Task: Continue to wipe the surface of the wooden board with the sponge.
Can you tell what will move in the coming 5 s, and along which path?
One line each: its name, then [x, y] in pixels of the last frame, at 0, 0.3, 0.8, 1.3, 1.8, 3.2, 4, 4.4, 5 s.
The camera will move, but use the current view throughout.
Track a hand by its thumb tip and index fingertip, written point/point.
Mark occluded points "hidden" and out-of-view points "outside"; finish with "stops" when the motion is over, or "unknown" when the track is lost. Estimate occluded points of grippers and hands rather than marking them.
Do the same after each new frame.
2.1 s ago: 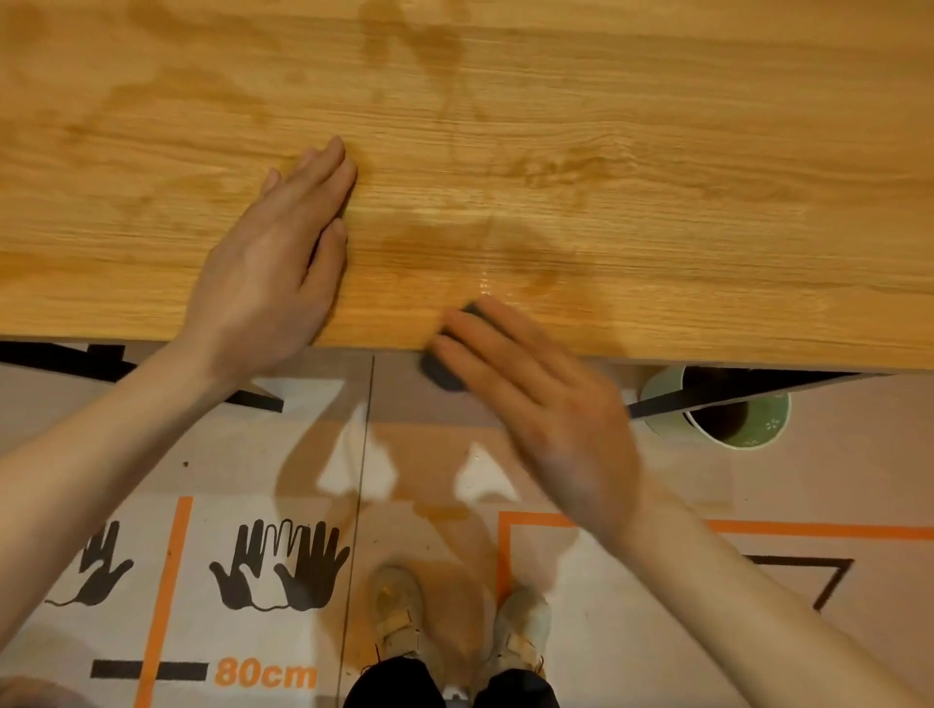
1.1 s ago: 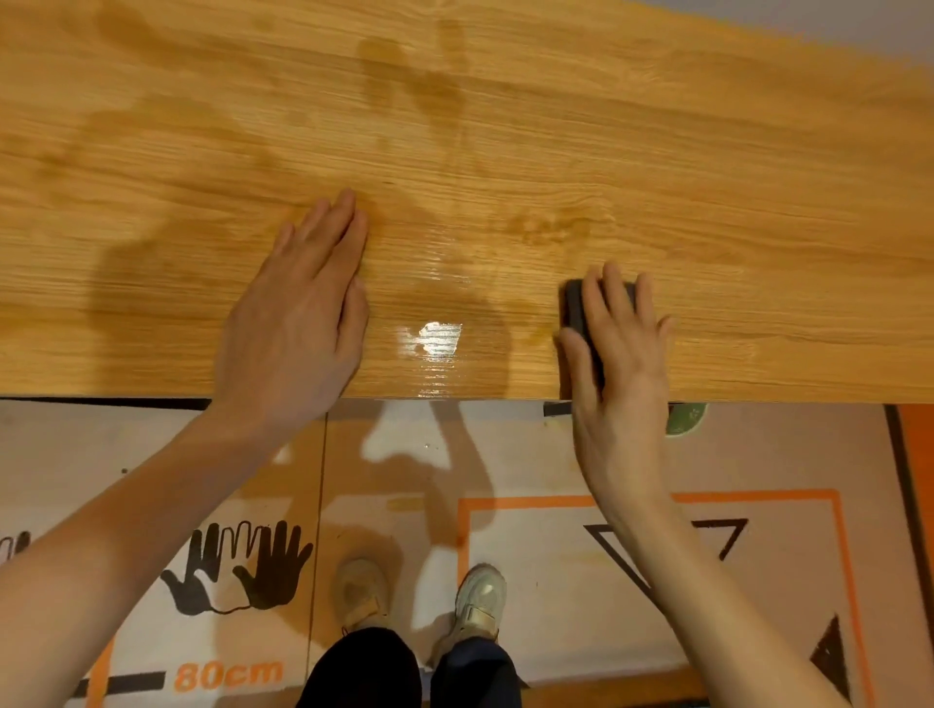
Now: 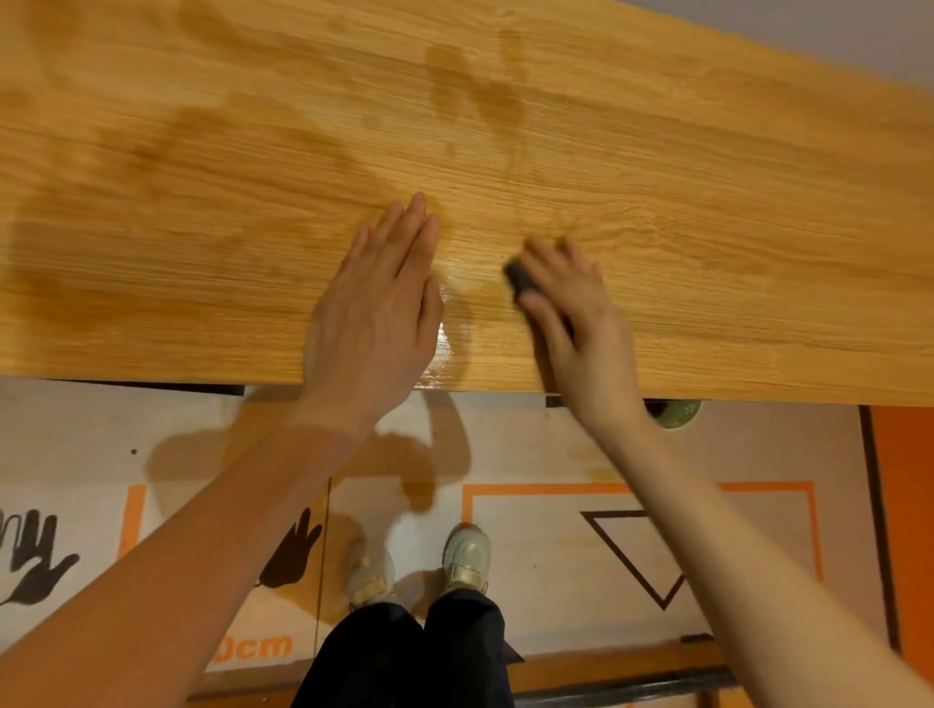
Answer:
dark gray sponge: [531, 289] [494, 352] [478, 330] [620, 278] [634, 239] [477, 131] [530, 101] [623, 113] [544, 61]
left hand: [430, 267]/[422, 205] [424, 265]/[397, 195] [413, 260]/[395, 196] [410, 266]/[394, 198] [413, 266]/[397, 201] [322, 111]/[317, 52] [324, 111]/[322, 57] stops
right hand: [527, 290]/[519, 251] [484, 380]/[480, 328] [466, 360]/[456, 313] [613, 304]/[619, 252] [625, 265]/[629, 216] [477, 156]/[478, 117] [520, 116]/[531, 80] [620, 122]/[637, 97] [534, 68]/[546, 36]

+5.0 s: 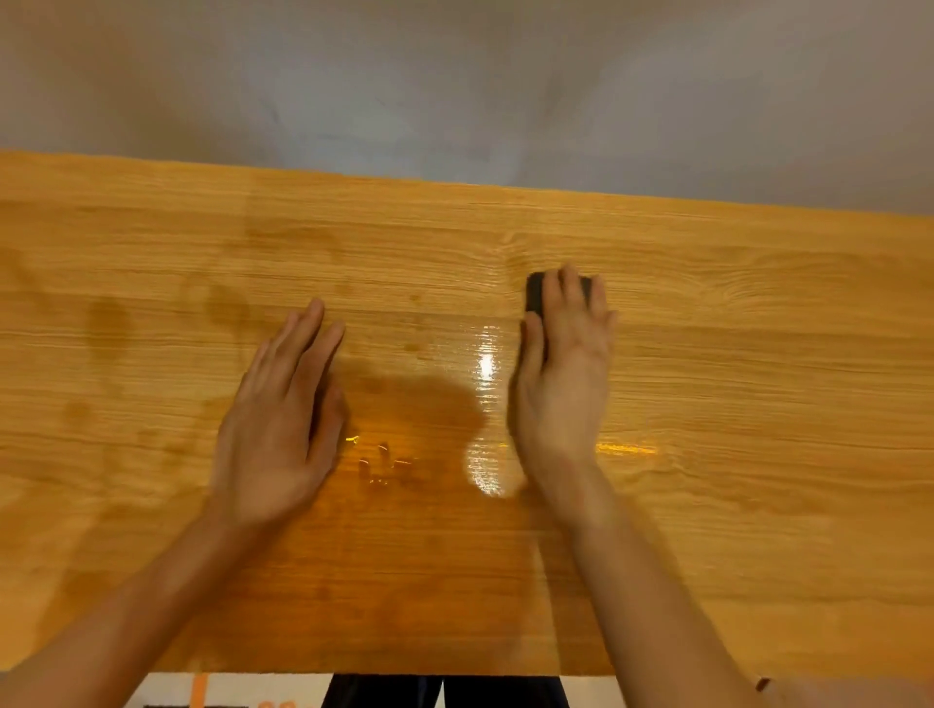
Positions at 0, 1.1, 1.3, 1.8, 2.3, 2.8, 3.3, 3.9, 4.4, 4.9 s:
dark gray sponge: [552, 299] [487, 320] [492, 184] [567, 221] [598, 235] [637, 235] [605, 184] [539, 175] [401, 167] [347, 166]
left hand: [334, 382]/[332, 320] [337, 382]/[333, 322] [331, 380]/[331, 319] [330, 383]/[333, 322] [336, 283]/[320, 231] [316, 263]/[303, 207] stops
right hand: [540, 312]/[555, 270] [495, 358]/[477, 307] [495, 199]/[491, 154] [568, 238]/[567, 193] [598, 254]/[601, 205] [634, 257]/[634, 211] [607, 190]/[602, 171] [541, 161]/[542, 174] [405, 145]/[407, 170] [347, 149]/[360, 167]

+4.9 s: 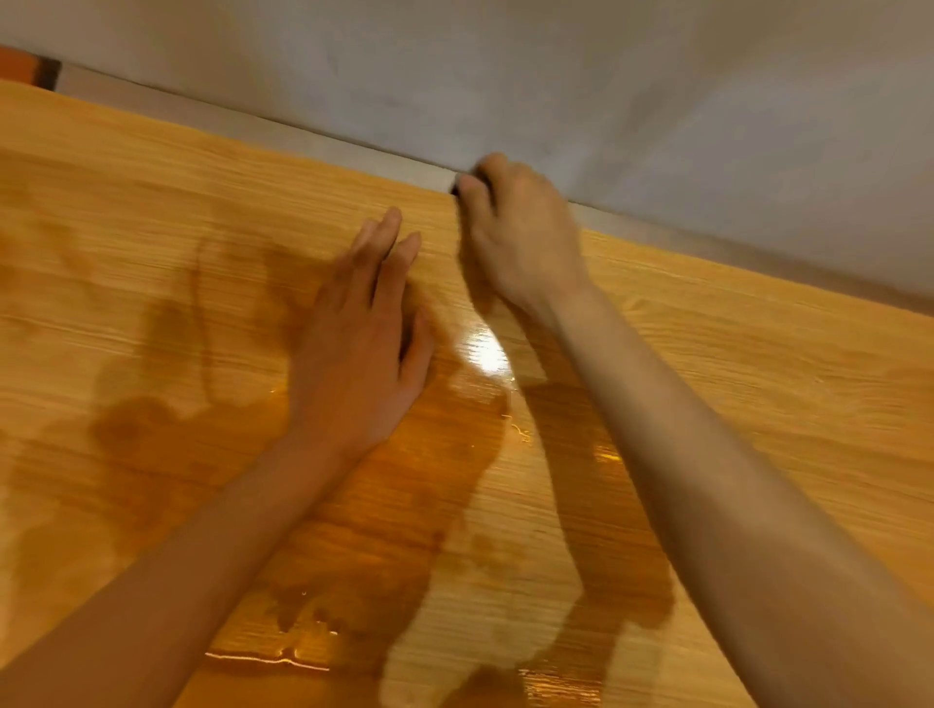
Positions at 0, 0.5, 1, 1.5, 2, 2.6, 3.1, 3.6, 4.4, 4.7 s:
dark gray sponge: [463, 187] [468, 186] [393, 313] [393, 339] [465, 277] [541, 236] [420, 354] [384, 407] [604, 493] [375, 474]
left hand: [418, 304]/[406, 236] [347, 316]/[332, 242] [315, 328]/[293, 248] [315, 325]/[295, 248] [312, 323]/[293, 247] [314, 324]/[295, 249] [310, 325]/[295, 249] [307, 325]/[292, 251] [273, 464]/[246, 379] [271, 462]/[243, 383]
right hand: [471, 171]/[473, 188] [474, 160]/[471, 184] [382, 347]/[386, 291] [393, 375]/[389, 312] [458, 298]/[473, 242] [536, 254]/[557, 207] [397, 380]/[417, 327] [373, 441]/[376, 387] [593, 514]/[610, 464] [374, 507]/[372, 447]

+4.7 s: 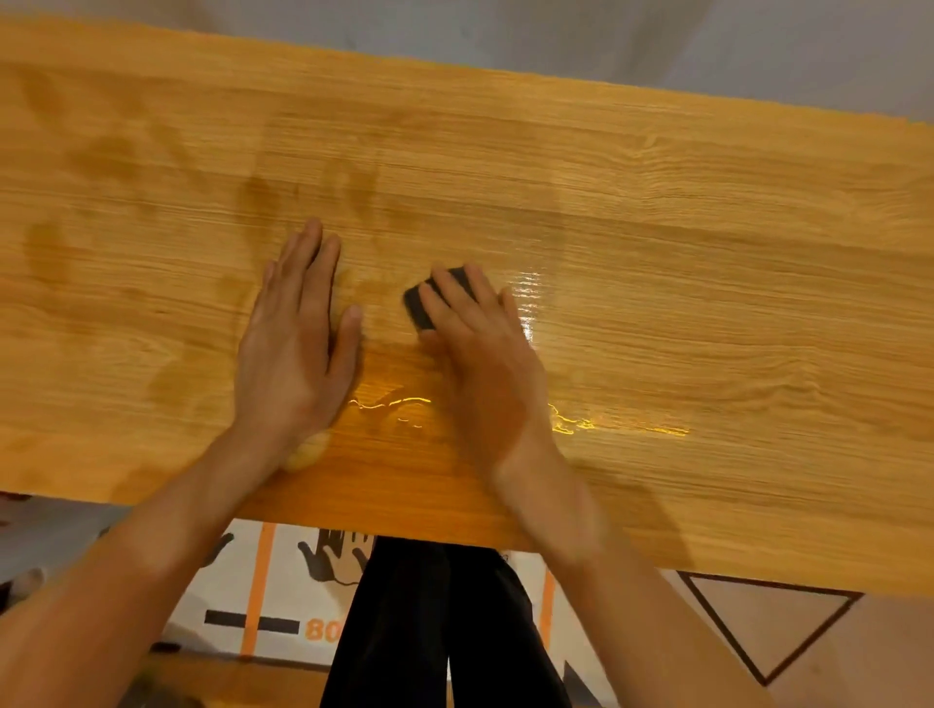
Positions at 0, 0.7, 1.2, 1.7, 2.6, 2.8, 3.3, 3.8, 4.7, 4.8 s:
dark gray sponge: [436, 301] [624, 355] [603, 381] [612, 394] [374, 410] [608, 459] [476, 466] [448, 484] [596, 552] [595, 541]
left hand: [348, 300]/[319, 236] [351, 300]/[319, 239] [349, 295]/[319, 232] [347, 301]/[323, 237] [324, 389]/[317, 326] stops
right hand: [438, 328]/[431, 278] [611, 372]/[618, 325] [593, 398]/[605, 353] [605, 414]/[623, 367] [356, 433]/[366, 385] [602, 486]/[616, 436] [477, 494]/[472, 447] [447, 511]/[434, 464] [592, 587]/[594, 508] [597, 578]/[596, 506]

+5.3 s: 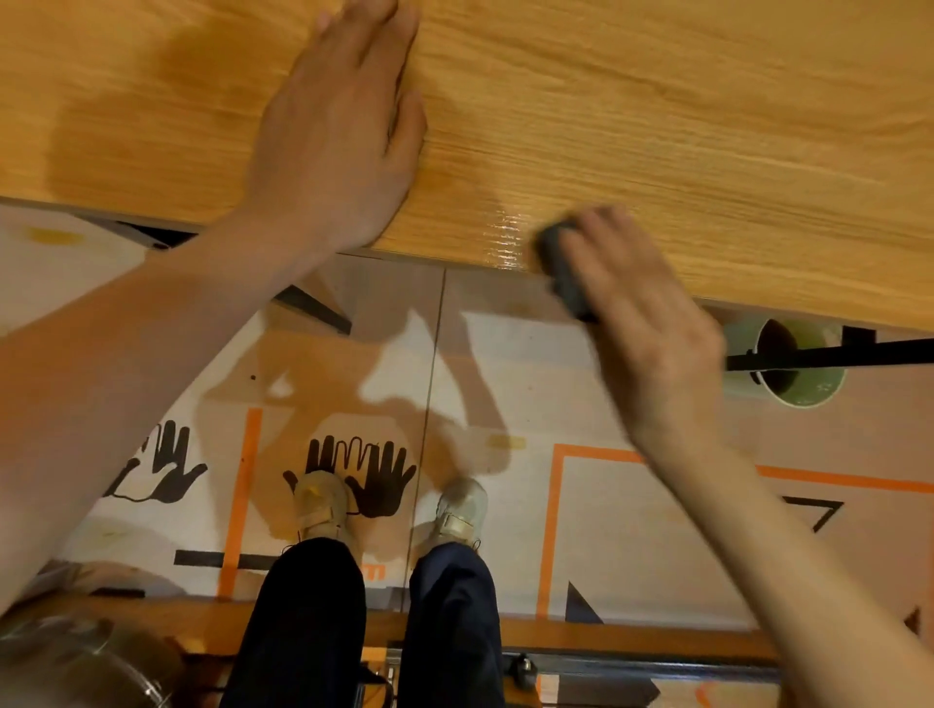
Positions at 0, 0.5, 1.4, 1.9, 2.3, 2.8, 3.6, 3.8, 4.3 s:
dark gray sponge: [569, 270] [569, 258] [308, 231] [189, 210] [450, 225] [383, 200] [298, 94] [230, 124] [189, 25]
left hand: [407, 77]/outside [357, 78]/outside [127, 39]/outside [123, 36]/outside [123, 36]/outside [126, 45]/outside [125, 43]/outside [114, 27]/outside [114, 32]/outside
right hand: [599, 288]/[588, 230] [563, 283]/[586, 205] [332, 253]/[302, 211] [214, 233]/[183, 178] [426, 258]/[446, 186] [358, 219]/[378, 148] [276, 100]/[289, 46] [211, 151]/[217, 94] [170, 33]/outside

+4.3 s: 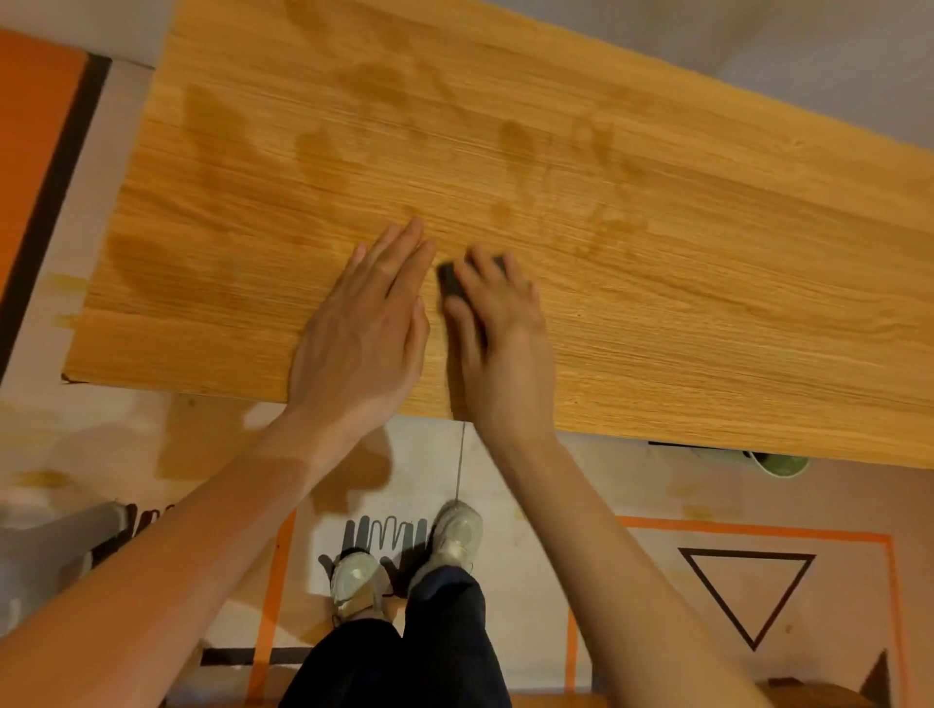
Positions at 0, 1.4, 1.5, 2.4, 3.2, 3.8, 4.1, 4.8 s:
dark gray sponge: [466, 283] [651, 286] [578, 253] [635, 258] [504, 158] [584, 167] [494, 122] [543, 120]
left hand: [417, 290]/[421, 232] [399, 212]/[393, 158] [406, 216]/[393, 159] [415, 213]/[399, 157] [393, 105]/[385, 59] [398, 105]/[391, 61] stops
right hand: [461, 294]/[460, 257] [641, 300]/[643, 264] [562, 273]/[566, 237] [629, 266]/[632, 233] [504, 183]/[498, 149] [578, 177]/[577, 158] [483, 135]/[484, 113] [535, 135]/[540, 107]

